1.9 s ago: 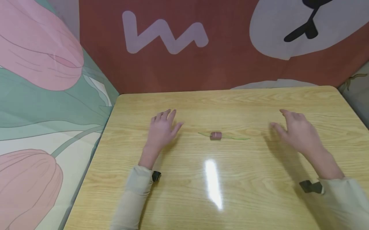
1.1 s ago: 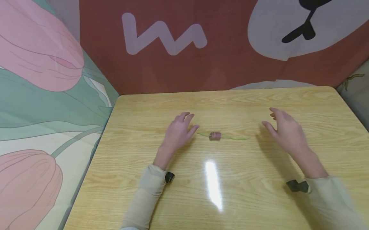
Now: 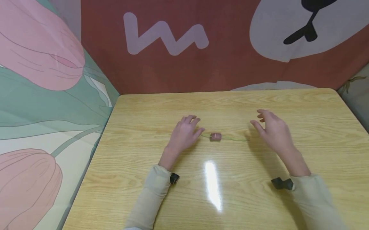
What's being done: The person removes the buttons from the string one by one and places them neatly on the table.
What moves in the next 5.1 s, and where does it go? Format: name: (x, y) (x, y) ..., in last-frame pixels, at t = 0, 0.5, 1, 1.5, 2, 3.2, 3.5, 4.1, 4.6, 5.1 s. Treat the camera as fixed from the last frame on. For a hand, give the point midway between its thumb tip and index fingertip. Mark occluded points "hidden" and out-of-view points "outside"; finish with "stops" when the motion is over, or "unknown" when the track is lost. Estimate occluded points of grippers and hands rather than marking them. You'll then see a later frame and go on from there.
left hand: (203, 124) (205, 125) (208, 128) (212, 130) (217, 132) (218, 137) (214, 140) stops
right hand: (257, 117) (252, 118) (247, 121) (239, 125) (234, 129) (229, 132) (226, 133) (220, 137) stops

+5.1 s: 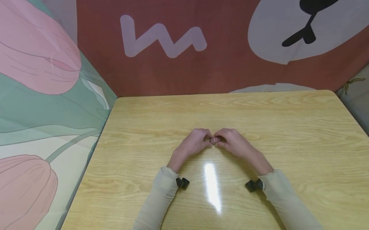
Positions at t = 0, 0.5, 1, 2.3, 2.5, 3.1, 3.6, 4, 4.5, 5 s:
green string with stacked brown buttons: (216, 141) (217, 137) (220, 134) (221, 131) (221, 131) (222, 130) (224, 129) (226, 128) (228, 127) (230, 127)
small brown button: (211, 141) (213, 138) (215, 134) (216, 131) (216, 131) (215, 131) (213, 130) (211, 130) (209, 129) (207, 130)
left hand: (215, 143) (217, 141) (219, 137) (219, 132) (220, 133) (218, 133) (216, 131) (214, 130) (213, 130) (210, 130)
right hand: (216, 141) (217, 139) (219, 134) (221, 130) (220, 130) (221, 130) (225, 127) (226, 126) (228, 124) (230, 124)

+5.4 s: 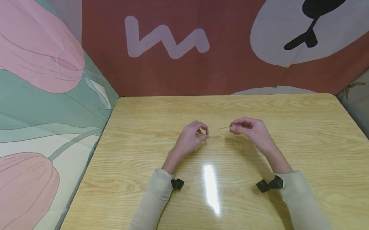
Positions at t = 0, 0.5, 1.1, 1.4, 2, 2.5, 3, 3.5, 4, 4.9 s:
left hand: (210, 133) (206, 139) (199, 139) (203, 136) (225, 131) (224, 131) (221, 130) (224, 130) (228, 131) (229, 131)

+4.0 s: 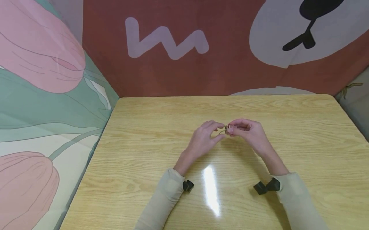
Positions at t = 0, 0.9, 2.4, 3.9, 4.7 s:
small brown button: (227, 130) (226, 130) (223, 130) (215, 125) (213, 124)
left hand: (227, 132) (229, 131) (226, 132) (219, 126) (217, 125)

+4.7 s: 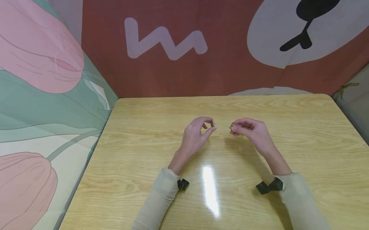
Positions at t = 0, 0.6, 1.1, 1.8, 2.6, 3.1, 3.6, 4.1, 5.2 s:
small brown button: (212, 124) (209, 125) (205, 126) (202, 128) hidden hidden hidden hidden hidden
left hand: (216, 125) (213, 125) (208, 128) (205, 129) (205, 137) (205, 139) (205, 139) (207, 135) (220, 134)

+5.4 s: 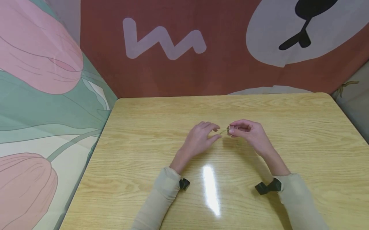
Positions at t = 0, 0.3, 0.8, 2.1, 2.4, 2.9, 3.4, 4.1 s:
small brown button: (228, 130) (229, 130) (230, 130) (229, 130) (229, 129) (229, 130) (224, 128) (219, 128)
left hand: (222, 133) (225, 132) (228, 131) (230, 131) (231, 131) (231, 131) (228, 130) (222, 128)

